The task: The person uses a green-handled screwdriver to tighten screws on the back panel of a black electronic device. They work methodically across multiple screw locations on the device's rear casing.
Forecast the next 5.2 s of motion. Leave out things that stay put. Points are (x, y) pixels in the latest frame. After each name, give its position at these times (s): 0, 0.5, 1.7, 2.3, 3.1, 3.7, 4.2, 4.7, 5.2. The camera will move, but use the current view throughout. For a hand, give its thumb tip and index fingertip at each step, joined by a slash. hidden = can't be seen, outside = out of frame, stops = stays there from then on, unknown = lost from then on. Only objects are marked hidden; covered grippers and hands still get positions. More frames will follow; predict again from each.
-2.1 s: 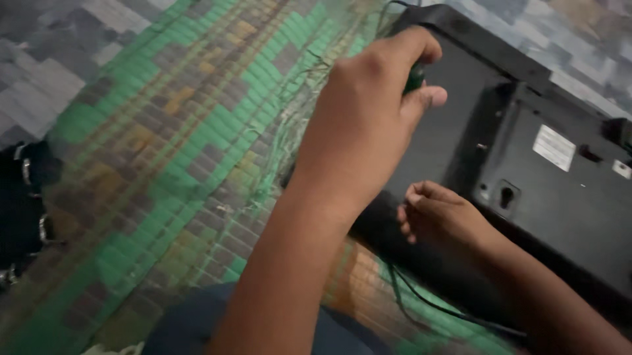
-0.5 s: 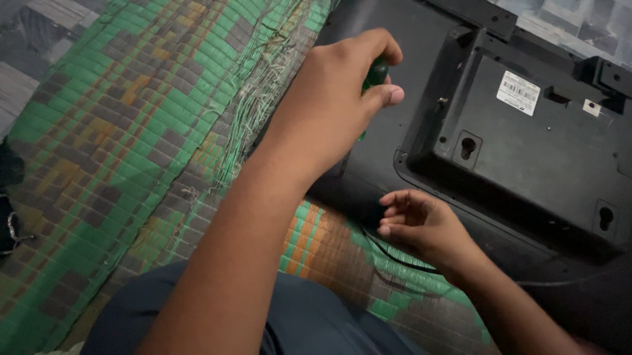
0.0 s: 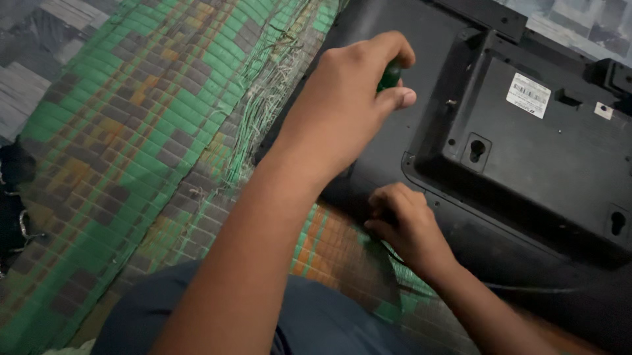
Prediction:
green-handled screwdriver: (390, 79) (392, 80) (391, 77) (394, 78) (424, 138) (447, 138) (451, 143) hidden hidden
left hand: (414, 92)/(405, 62) (417, 91)/(406, 62) (415, 91)/(406, 60) (417, 92)/(409, 63) (446, 156)/(439, 136) (471, 157)/(466, 131) (463, 161)/(461, 138) (442, 146)/(467, 130) (457, 140)/(445, 124)
right hand: (371, 227)/(375, 203) (365, 222)/(366, 205) (394, 212)/(396, 206) (378, 223)/(377, 218) (395, 210)/(396, 192) (393, 204)/(385, 194) (391, 204)/(386, 199) (382, 216)/(389, 205) (391, 204)/(393, 200)

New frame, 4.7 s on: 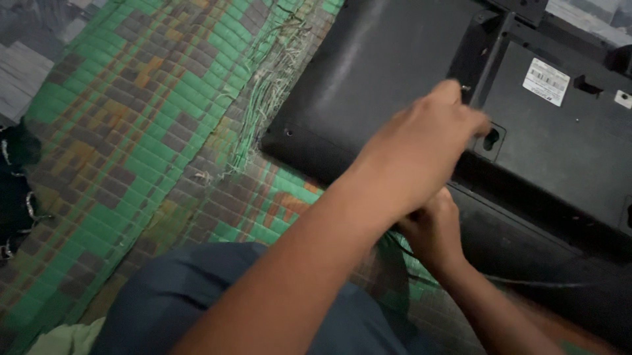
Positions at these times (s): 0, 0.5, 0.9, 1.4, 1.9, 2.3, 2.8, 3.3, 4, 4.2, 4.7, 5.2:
left hand: (454, 136)/(481, 119) (470, 129)/(458, 113) (442, 109)/(449, 87) (432, 84)/(434, 57) (430, 88)/(431, 60) (439, 108)/(442, 84) (439, 121)/(444, 99) (444, 133)/(436, 119) (441, 177)/(474, 135) (445, 144)/(448, 120) (435, 145)/(420, 111) (393, 189)/(371, 143)
right hand: (390, 208)/(396, 197) (399, 195)/(401, 191) (393, 204)/(396, 188) (384, 211)/(382, 207) (382, 211)/(383, 209) (382, 208)/(389, 210) (383, 208)/(390, 210) (386, 209)/(387, 208) (388, 215)/(388, 188) (386, 213)/(386, 195) (388, 213)/(383, 195) (389, 220)/(389, 217)

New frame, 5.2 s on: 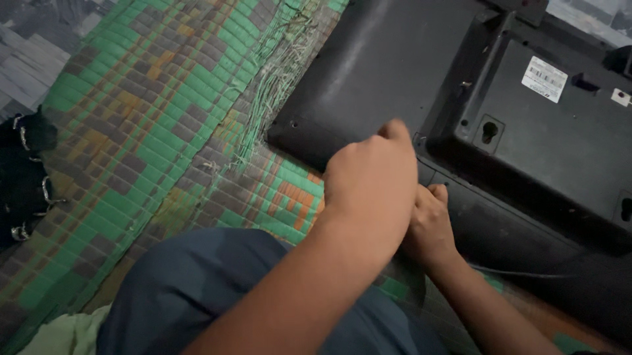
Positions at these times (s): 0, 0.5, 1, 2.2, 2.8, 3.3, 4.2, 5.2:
green-handled screwdriver: hidden hidden (347, 168) (342, 161) (348, 151) (352, 150) (348, 156) (345, 155)
left hand: (396, 179)/(376, 133) (375, 163)/(359, 166) (345, 140)/(318, 159) (341, 133)/(321, 149) (346, 114)/(326, 136) (352, 115)/(328, 134) (349, 123)/(335, 121) (345, 122)/(331, 121)
right hand: (392, 212)/(392, 208) (382, 199)/(386, 195) (385, 207)/(389, 195) (391, 215)/(385, 209) (403, 202)/(395, 202) (404, 197)/(394, 196) (412, 194)/(405, 188) (391, 223)/(385, 211)

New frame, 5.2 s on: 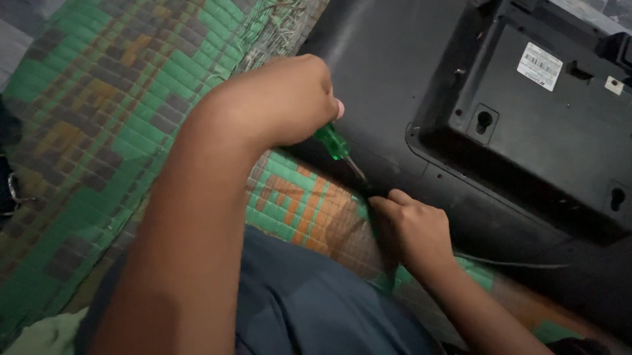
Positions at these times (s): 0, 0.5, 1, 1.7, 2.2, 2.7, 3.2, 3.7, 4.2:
green-handled screwdriver: (335, 145) (332, 148) (329, 143) (327, 137) (325, 140) (327, 142) (328, 143) (328, 143) (313, 145)
small metal screw: hidden hidden hidden hidden hidden (381, 191) (379, 191) (376, 189) (347, 196)
left hand: (335, 109)/(320, 109) (336, 114)/(319, 112) (326, 105)/(313, 103) (324, 101)/(311, 100) (327, 104)/(320, 104) (320, 105)/(318, 103) (322, 103)/(319, 106) (322, 104)/(320, 106) (319, 123)/(310, 112)
right hand: (380, 214)/(375, 202) (374, 206)/(375, 201) (372, 214)/(371, 205) (390, 222)/(382, 202) (383, 209)/(379, 201) (386, 191)/(378, 194) (387, 194)/(378, 196) (386, 196)/(378, 191) (358, 209)/(351, 187)

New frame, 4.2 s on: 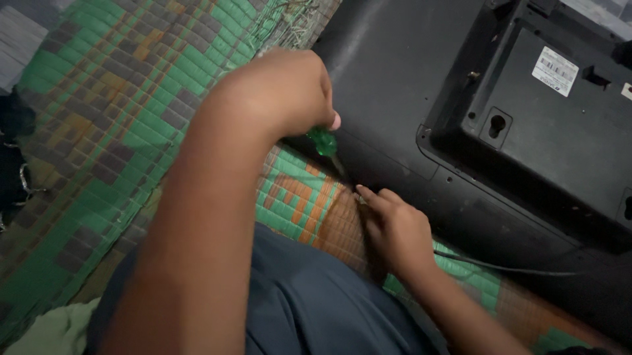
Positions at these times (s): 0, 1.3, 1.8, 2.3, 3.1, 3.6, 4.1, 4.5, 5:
green-handled screwdriver: (325, 144) (337, 146) (339, 148) (338, 148) (338, 145) (339, 145) (346, 145) (352, 140) (358, 138)
small metal screw: (355, 195) (352, 193) (354, 196) (355, 198) (352, 196) (352, 192) (358, 188) (367, 187) (375, 190)
left hand: (332, 122)/(322, 111) (340, 128)/(338, 120) (343, 128)/(340, 124) (344, 129)/(341, 122) (343, 123)/(339, 116) (346, 121)/(342, 115) (349, 121)/(345, 113) (359, 117)/(353, 110) (367, 113)/(358, 105)
right hand: (367, 209)/(359, 186) (354, 205)/(364, 200) (356, 204)/(359, 198) (359, 204)/(365, 193) (374, 208)/(379, 208) (392, 196)/(397, 198) (409, 190)/(408, 190) stops

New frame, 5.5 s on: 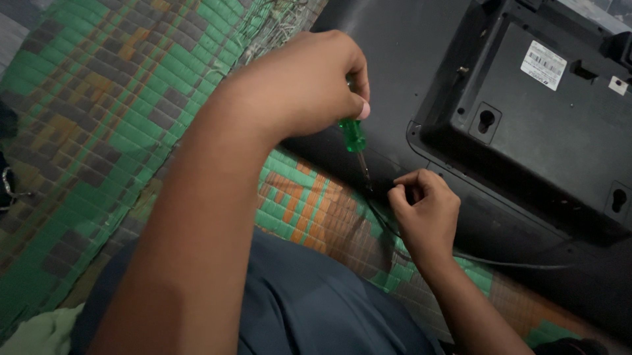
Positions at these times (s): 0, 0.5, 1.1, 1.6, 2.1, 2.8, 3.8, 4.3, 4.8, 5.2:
left hand: (361, 110)/(353, 104) (365, 110)/(358, 106) (368, 107)/(361, 103) (372, 112)/(365, 109) (371, 108)/(364, 104) (375, 109)/(370, 103) (371, 115)/(366, 114) (376, 114)/(373, 109) stops
right hand: (399, 187)/(400, 187) (398, 187)/(398, 187) (396, 187)/(398, 187) (394, 187)/(396, 186) (392, 189)/(392, 185) (371, 189)/(381, 187) (370, 189)/(383, 197) stops

